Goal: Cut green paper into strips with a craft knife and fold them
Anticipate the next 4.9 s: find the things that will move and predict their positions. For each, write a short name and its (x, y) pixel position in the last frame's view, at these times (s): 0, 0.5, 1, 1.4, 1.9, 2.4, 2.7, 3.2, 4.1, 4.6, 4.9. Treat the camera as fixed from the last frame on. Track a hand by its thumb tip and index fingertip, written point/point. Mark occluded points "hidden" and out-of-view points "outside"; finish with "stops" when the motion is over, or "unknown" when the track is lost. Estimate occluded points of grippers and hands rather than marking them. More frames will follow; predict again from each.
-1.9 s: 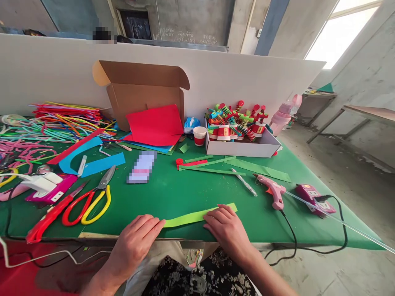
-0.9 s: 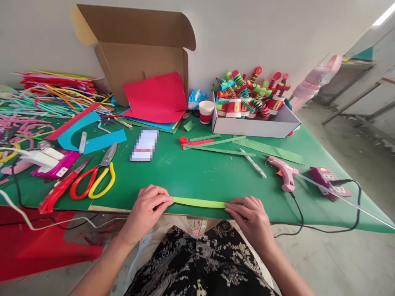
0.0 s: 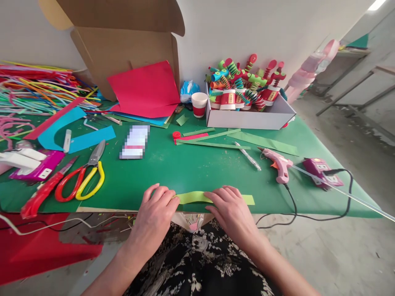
light green paper strip: (199, 197) (196, 198) (196, 197) (196, 198) (197, 197) (197, 196) (197, 196) (199, 196) (200, 197) (203, 177) (198, 127)
left hand: (170, 201)/(179, 204) (184, 201)/(186, 203) (183, 197)/(184, 203) (183, 199)/(183, 203) (184, 196)/(183, 201) (183, 193)/(181, 199) (183, 197)/(183, 200) (187, 194)/(186, 203) (182, 199)/(187, 206) (166, 182)/(170, 186) (169, 134)/(173, 138)
right hand: (208, 203)/(204, 197) (194, 202)/(195, 201) (199, 198)/(199, 202) (201, 198)/(201, 202) (202, 196)/(203, 200) (203, 193)/(206, 198) (203, 194)/(206, 199) (203, 195)/(205, 200) (214, 198)/(212, 203) (238, 175)/(233, 177) (232, 125)/(225, 124)

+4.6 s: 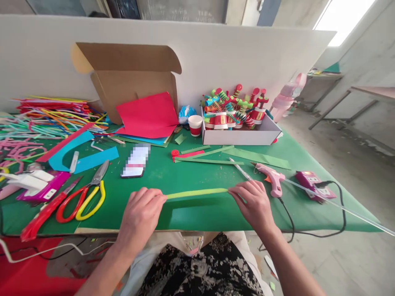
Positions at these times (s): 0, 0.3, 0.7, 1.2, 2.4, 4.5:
light green paper strip: (197, 192) (192, 146) (189, 145) (184, 147) (181, 137) (236, 149)
blue paper strip: (63, 150) (63, 150) (63, 150) (63, 150) (63, 150) (112, 149)
red paper strip: (65, 142) (65, 142) (65, 142) (65, 142) (65, 142) (96, 132)
left hand: (163, 199)/(166, 202) (167, 153)/(171, 157) (166, 144)/(171, 147) (163, 144)/(166, 147) (163, 144)/(166, 149) (121, 149)/(126, 145)
right hand: (231, 189)/(226, 192) (223, 143)/(217, 142) (219, 143)/(213, 142) (215, 145)/(210, 144) (223, 144)/(217, 143) (210, 154)/(201, 149)

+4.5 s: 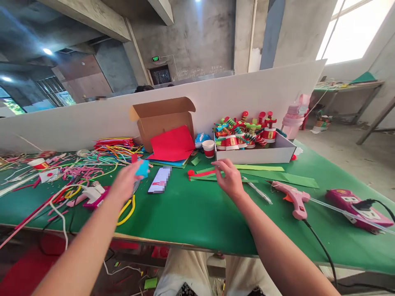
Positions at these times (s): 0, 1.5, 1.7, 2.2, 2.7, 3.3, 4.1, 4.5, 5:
blue paper strip: (143, 169) (238, 221) (230, 215) (216, 219) (211, 225) (212, 229) (219, 228) (216, 230) (211, 227)
left hand: (149, 167)/(152, 165) (216, 222)/(236, 212) (208, 217)/(220, 216) (199, 229)/(204, 228) (189, 226)/(193, 230) (190, 220)/(187, 227) (189, 219)/(186, 227) (186, 226)/(186, 231) (169, 224)/(179, 222)
right hand: (217, 170)/(209, 166) (282, 262)/(262, 254) (275, 246)/(254, 238) (213, 238)/(209, 230) (218, 224)/(218, 228) (222, 219)/(226, 224) (239, 217)/(239, 220) (248, 228)/(245, 229) (253, 223)/(253, 220)

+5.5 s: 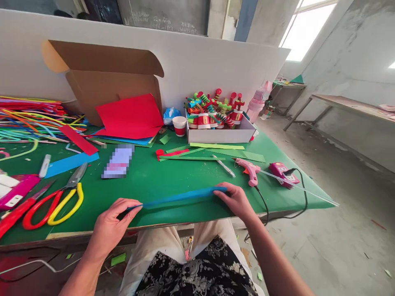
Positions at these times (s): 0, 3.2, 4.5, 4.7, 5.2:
blue paper strip: (179, 197) (67, 146) stops
left hand: (141, 207)/(141, 207) (76, 139)/(90, 131) (193, 170)/(201, 173) (197, 169)/(204, 172) (200, 148)/(201, 152)
right hand: (212, 191)/(212, 195) (216, 187)/(217, 196) (189, 152)/(190, 158) (185, 157)/(186, 159) (188, 156)/(187, 151)

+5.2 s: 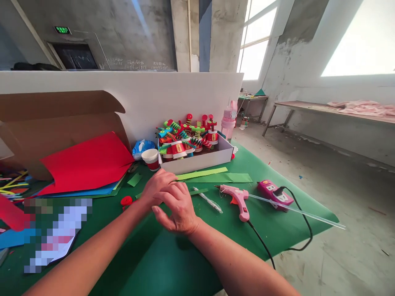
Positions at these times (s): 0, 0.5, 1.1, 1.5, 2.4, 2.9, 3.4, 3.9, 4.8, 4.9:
light green paper strip: (199, 173) (201, 171) (179, 184) (181, 184) (148, 192) (156, 198) (158, 195) (153, 205) (153, 208) (153, 208)
left hand: (173, 184)/(175, 189) (180, 174)/(182, 179) (152, 196)/(160, 189) (147, 193)/(150, 193) (119, 189)/(116, 190) (133, 194)/(131, 196) (123, 190)/(122, 192) (133, 195)/(135, 189) (150, 206)/(153, 214) (150, 206)/(153, 213)
right hand: (150, 207)/(151, 199) (155, 199)/(157, 203) (159, 184)/(161, 192) (162, 183)/(162, 185) (194, 165)/(192, 164) (164, 194)/(160, 198) (172, 191)/(169, 196) (164, 200)/(161, 204) (160, 206)/(158, 210) (160, 206)/(158, 210)

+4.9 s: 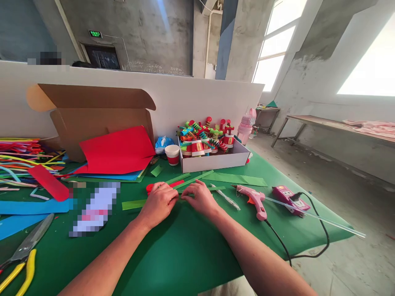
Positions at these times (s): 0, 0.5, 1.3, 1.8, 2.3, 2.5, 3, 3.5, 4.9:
left hand: (175, 195)/(177, 202) (176, 196)/(177, 203) (177, 194)/(176, 200) (175, 192)/(176, 198) (175, 190)/(177, 196) (173, 188)/(175, 194) (174, 188)/(176, 192) (175, 190)/(177, 195) (171, 189)/(173, 195)
right hand: (182, 197)/(180, 200) (181, 199)/(180, 201) (180, 196)/(180, 198) (177, 197)/(178, 198) (178, 194)/(180, 196) (183, 188)/(184, 192) (183, 189)/(182, 191) (181, 191)/(181, 195) (186, 185)/(187, 186)

